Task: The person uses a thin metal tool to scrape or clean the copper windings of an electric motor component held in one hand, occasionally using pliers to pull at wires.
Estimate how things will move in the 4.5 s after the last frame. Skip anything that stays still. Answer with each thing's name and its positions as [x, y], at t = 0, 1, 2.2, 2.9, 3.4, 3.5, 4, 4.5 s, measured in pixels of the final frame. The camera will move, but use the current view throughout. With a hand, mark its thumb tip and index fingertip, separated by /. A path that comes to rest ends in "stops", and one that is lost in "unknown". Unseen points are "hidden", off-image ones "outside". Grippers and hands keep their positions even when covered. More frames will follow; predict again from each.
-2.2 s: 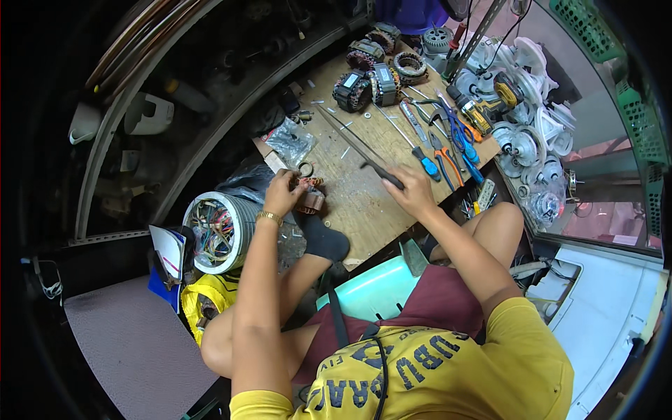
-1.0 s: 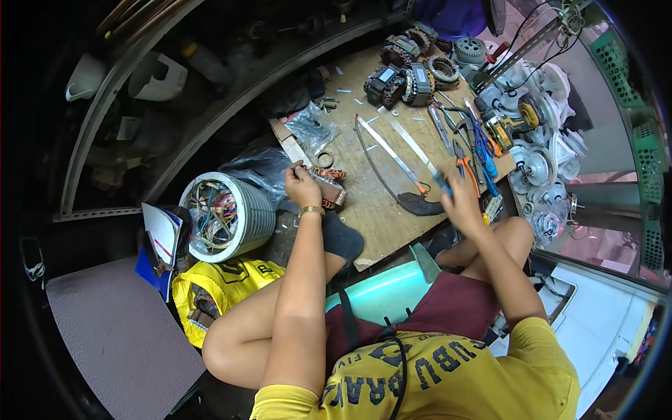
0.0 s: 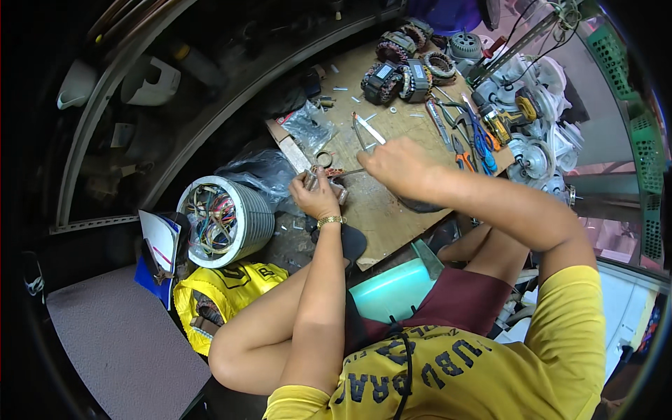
hacksaw with black handle: [376, 147] [376, 147] [376, 147] [376, 147] [381, 162] [379, 158] [386, 159] [387, 157]
long blue-handled screwdriver: [352, 172] [396, 176] [430, 154] stops
left hand: [318, 168]/[305, 177] [319, 170]/[308, 176] [428, 269]/[418, 254] [431, 273]/[411, 263] [286, 182]/[268, 178] [299, 177]/[275, 173] [322, 183]/[293, 168] [332, 196]/[288, 170]
right hand: [380, 167]/[377, 163] [431, 184]/[432, 174] [445, 234]/[448, 239] [436, 244]/[432, 245] [415, 219]/[423, 189] [417, 219]/[424, 191] [413, 214]/[416, 192] [427, 209]/[428, 195]

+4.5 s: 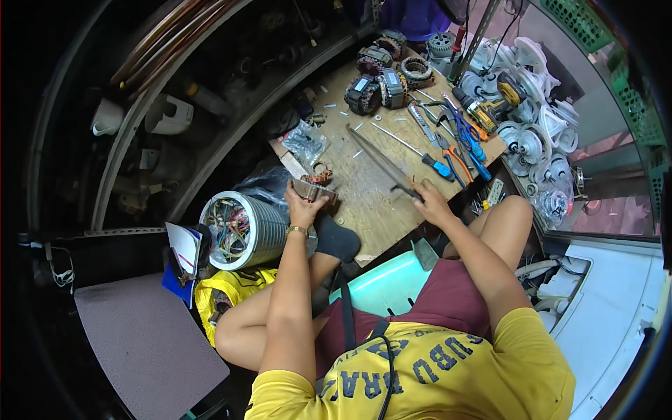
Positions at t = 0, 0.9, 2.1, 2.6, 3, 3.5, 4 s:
hacksaw with black handle: [385, 163] [352, 192] [355, 187] [313, 180] [356, 191] stops
steel motor stator with copper windings: [313, 190] [320, 185] [332, 183] [327, 185] stops
left hand: [327, 198]/[288, 180] [328, 203]/[292, 180] [336, 204]/[303, 187] [332, 208]/[301, 190] [333, 204]/[304, 193] [335, 205]/[308, 191] [334, 206]/[300, 189]
right hand: [415, 203]/[415, 190] [391, 216]/[391, 208] [394, 209]/[394, 207] [348, 204]/[350, 199] [397, 215]/[392, 208] [400, 219]/[397, 213] [397, 220]/[392, 209]

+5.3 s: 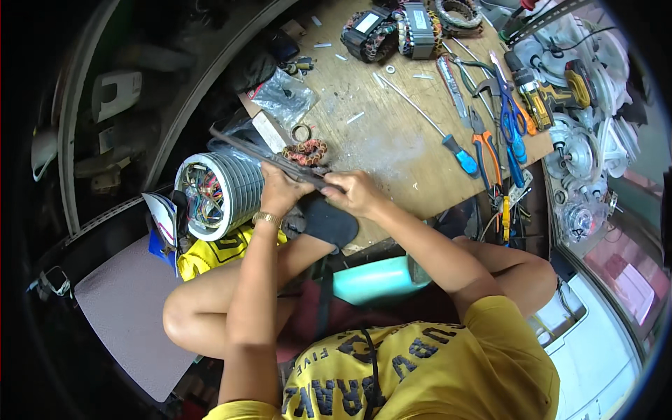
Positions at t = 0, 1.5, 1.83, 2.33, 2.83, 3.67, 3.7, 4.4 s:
hacksaw with black handle: [275, 161] [285, 172] [332, 196] [332, 198] [335, 196] [293, 171] [297, 178] [333, 185]
right hand: [323, 191]/[323, 176] [332, 210]/[329, 192] [377, 231]/[376, 218] [383, 230]/[383, 220] [390, 234]/[389, 225] [344, 203]/[345, 192] [353, 210]/[355, 200] [376, 219]/[377, 212]

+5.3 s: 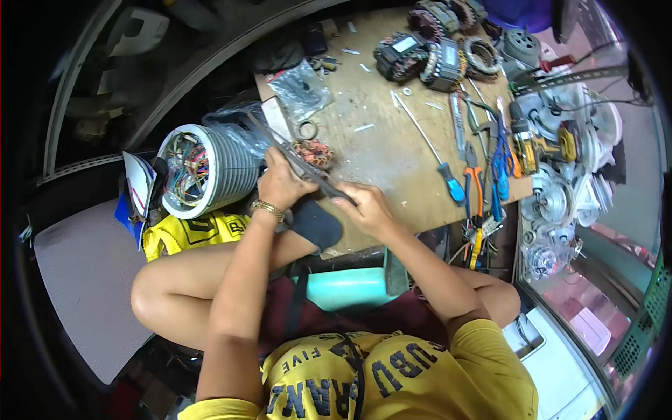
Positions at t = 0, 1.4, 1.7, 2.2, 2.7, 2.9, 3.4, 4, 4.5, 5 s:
hacksaw with black handle: [299, 161] [345, 185] [289, 140] [292, 136] [325, 159] [286, 147] [296, 136] [296, 144] [303, 133] [297, 137]
right hand: [331, 198]/[334, 186] [384, 222]/[384, 220] [328, 156]/[329, 154] [334, 151]/[333, 155] [366, 185]/[366, 181] [335, 181]/[336, 170] [342, 163]/[342, 158] [338, 177]/[338, 167] [345, 139]/[344, 146] [344, 134]/[343, 146]

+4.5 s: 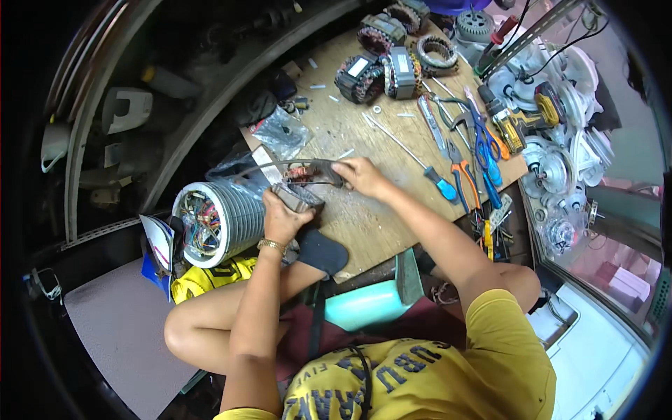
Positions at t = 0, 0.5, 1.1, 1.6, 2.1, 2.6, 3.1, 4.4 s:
hacksaw with black handle: [293, 172] [288, 176] [273, 193] [295, 212] [265, 190] [297, 163] [304, 202] [309, 201]
steel motor stator with copper windings: [297, 196] [292, 204] stops
left hand: [311, 214]/[275, 190] [316, 215]/[276, 190] [318, 213]/[270, 197] [301, 216]/[285, 203] [300, 217]/[283, 206] [305, 220]/[279, 199] stops
right hand: [330, 169]/[333, 175] [326, 165]/[330, 175] [322, 211]/[328, 202] [323, 240]/[330, 227] [301, 218]/[304, 206] [328, 143]/[338, 159] [344, 230]/[346, 218] [340, 224]/[342, 215]

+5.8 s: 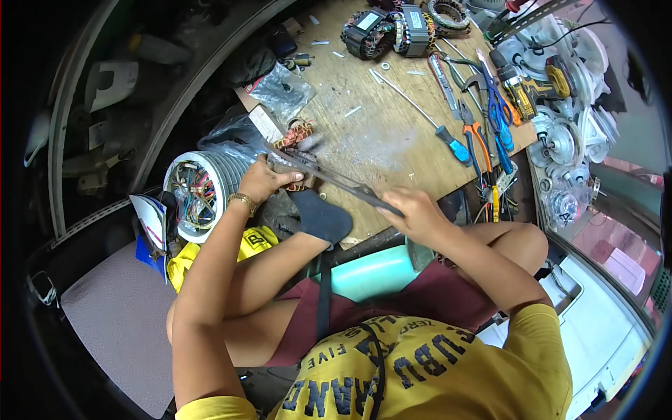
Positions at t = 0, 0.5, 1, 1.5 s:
hacksaw with black handle: [335, 180] [340, 175] [342, 166] [332, 169]
cut ring of copper windings: [295, 134] [295, 134] [306, 131] [308, 128]
left hand: [299, 178]/[272, 164] [299, 177]/[274, 161] [301, 137]/[291, 124] [310, 122]/[298, 120]
right hand: [372, 207]/[375, 196] [379, 203]/[380, 189] [380, 188]/[386, 180] [371, 195]/[372, 184]

